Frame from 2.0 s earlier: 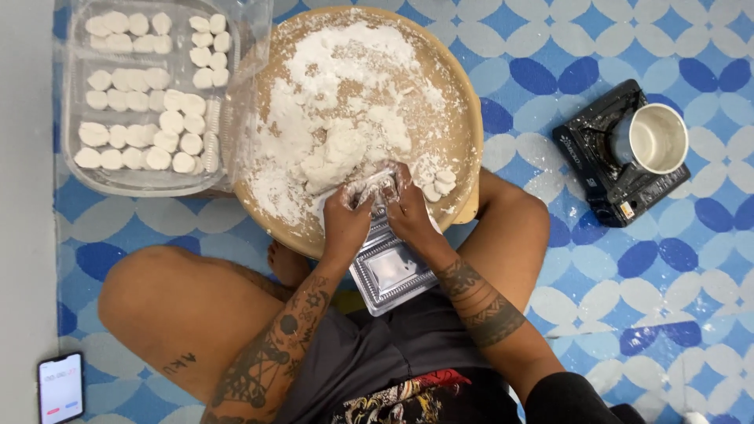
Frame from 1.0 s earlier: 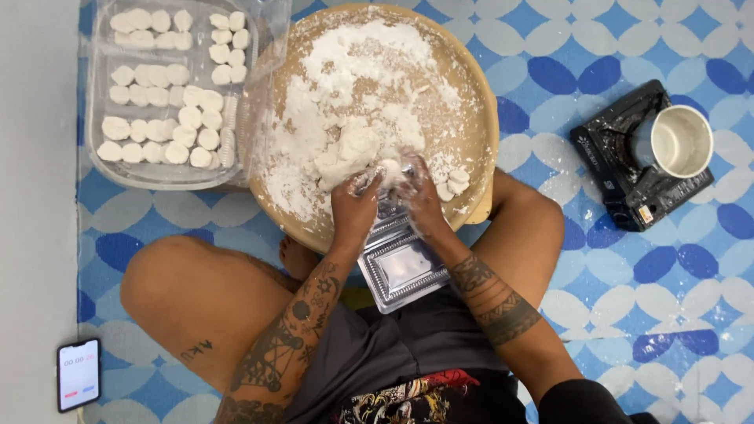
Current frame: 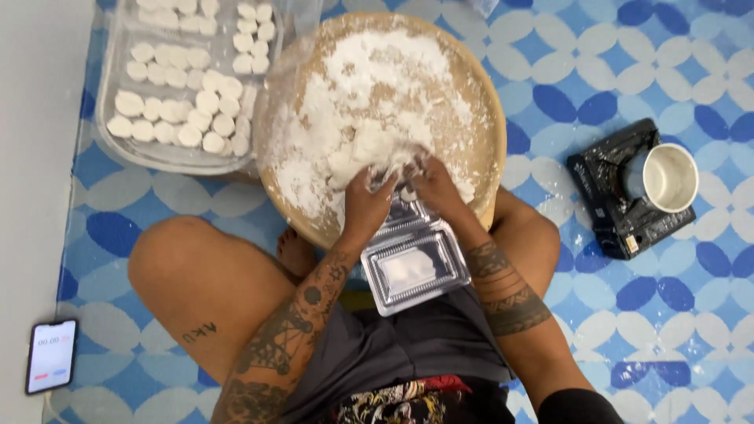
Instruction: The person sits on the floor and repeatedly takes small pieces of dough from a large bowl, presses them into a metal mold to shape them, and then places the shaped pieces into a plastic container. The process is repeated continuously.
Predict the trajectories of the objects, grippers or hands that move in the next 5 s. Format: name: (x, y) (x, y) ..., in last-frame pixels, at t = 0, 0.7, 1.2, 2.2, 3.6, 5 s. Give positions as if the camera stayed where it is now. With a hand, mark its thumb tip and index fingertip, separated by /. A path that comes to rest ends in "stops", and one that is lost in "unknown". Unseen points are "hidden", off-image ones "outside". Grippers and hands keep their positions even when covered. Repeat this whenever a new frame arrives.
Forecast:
small white dough piece: (399, 160) (402, 172) (408, 177) (409, 185) stops
small white dough piece: hidden hidden hidden hidden (470, 176) (403, 179)
left hand: (397, 177)/(381, 172) (405, 178)/(392, 178) (405, 181)/(399, 187) (403, 192)/(394, 190) (401, 203)/(383, 188) (395, 189)/(380, 178)
right hand: (411, 168)/(404, 142) (409, 173)/(400, 160) (416, 190)/(405, 162) (416, 194)/(410, 165) (467, 185)/(469, 173) (415, 196)/(417, 169)

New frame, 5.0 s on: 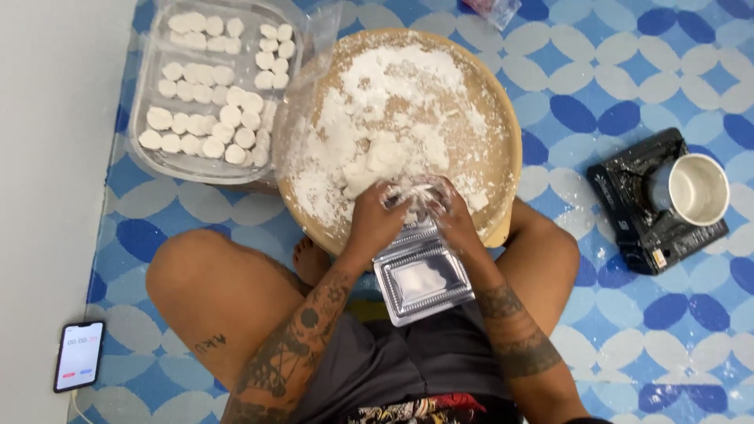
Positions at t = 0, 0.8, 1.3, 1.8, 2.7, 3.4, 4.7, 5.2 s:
small white dough piece: (417, 190) hidden hidden (325, 137) (430, 200) (449, 193) (436, 167) (440, 163)
left hand: (409, 199)/(394, 188) (323, 134)/(294, 128) (235, 155)/(211, 138) (252, 145)/(232, 129) (414, 216)/(410, 203) (442, 189)/(429, 181) (425, 172)/(415, 163) (431, 176)/(421, 150)
right hand: (429, 206)/(431, 179) (364, 194)/(370, 166) (305, 141)/(305, 127) (309, 135)/(317, 118) (433, 208)/(430, 193) (463, 210)/(477, 181) (440, 188)/(456, 147) (448, 190)/(454, 160)

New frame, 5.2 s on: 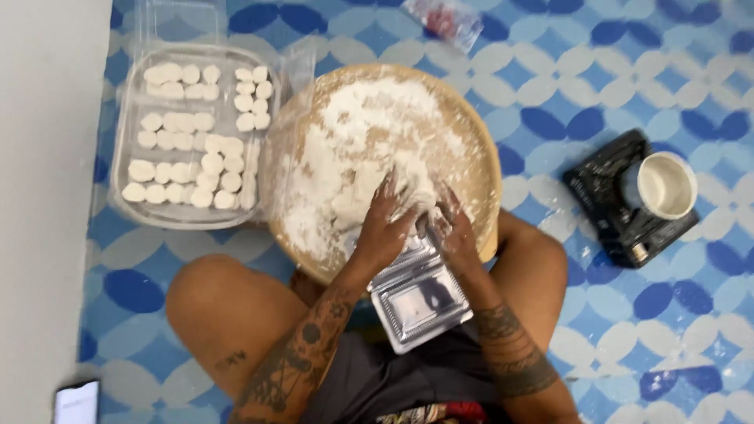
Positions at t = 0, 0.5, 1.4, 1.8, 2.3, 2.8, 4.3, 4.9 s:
small white dough piece: (423, 197) (427, 211) (417, 207) (387, 246) (397, 244) stops
small white dough piece: hidden hidden hidden hidden (448, 215) (448, 215) (416, 222) (412, 214)
left hand: (417, 213)/(403, 187) (417, 213)/(415, 191) (414, 226)/(415, 201) (366, 243)/(352, 215) (368, 268)/(366, 267) (418, 249)/(403, 233) (412, 227)/(409, 216) (406, 234)/(398, 219)
right hand: (433, 222)/(435, 193) (422, 224)/(436, 186) (428, 218)/(424, 194) (386, 262)/(386, 239) (450, 230)/(450, 214) (437, 230)/(446, 216) (424, 237)/(415, 198) (423, 236)/(420, 190)

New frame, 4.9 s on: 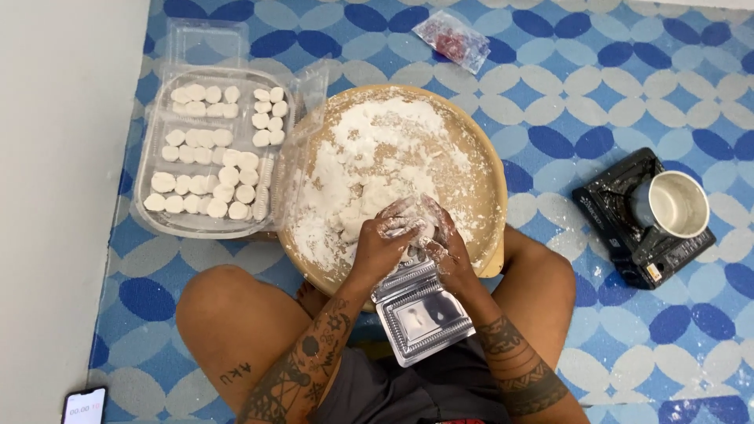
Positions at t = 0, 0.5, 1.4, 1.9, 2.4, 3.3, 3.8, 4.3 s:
small white dough piece: (416, 219) (418, 222) (420, 228) (421, 225) (410, 215) (406, 219) (410, 224) (511, 201)
left hand: (410, 238)/(402, 224) (408, 234)/(403, 216) (408, 234)/(405, 229) (396, 226)/(394, 220) (402, 227)/(394, 211) (397, 226)/(391, 216) (378, 241)/(373, 233) (383, 255)/(387, 247)
right hand: (426, 240)/(424, 195) (432, 224)/(431, 203) (424, 237)/(430, 196) (411, 237)/(425, 192) (422, 233)/(417, 211) (414, 234)/(410, 204) (414, 231)/(413, 215) (513, 204)/(520, 195)

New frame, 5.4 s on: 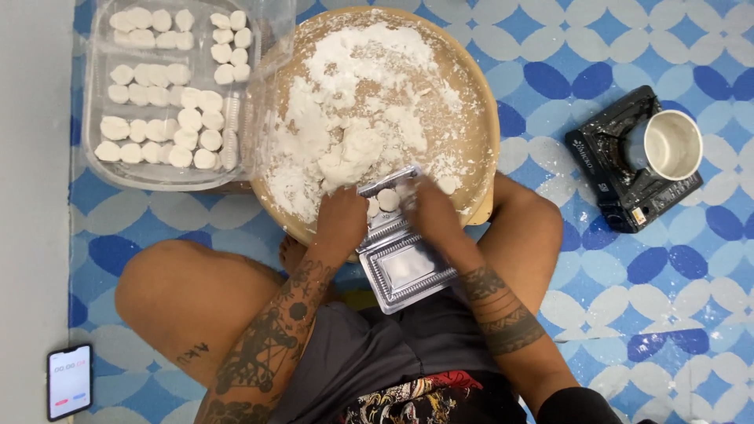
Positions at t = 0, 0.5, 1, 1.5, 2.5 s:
small white dough piece: (449, 184) (445, 185) (429, 181) (413, 186) (407, 182)
left hand: (360, 215)/(361, 212) (365, 223)/(366, 193) (399, 206)/(391, 196) (401, 192)/(394, 191) (399, 190)/(403, 178)
right hand: (409, 207)/(405, 185) (447, 201)/(454, 177) (430, 195)/(438, 168) (424, 180)/(422, 155) (424, 187)/(424, 149)

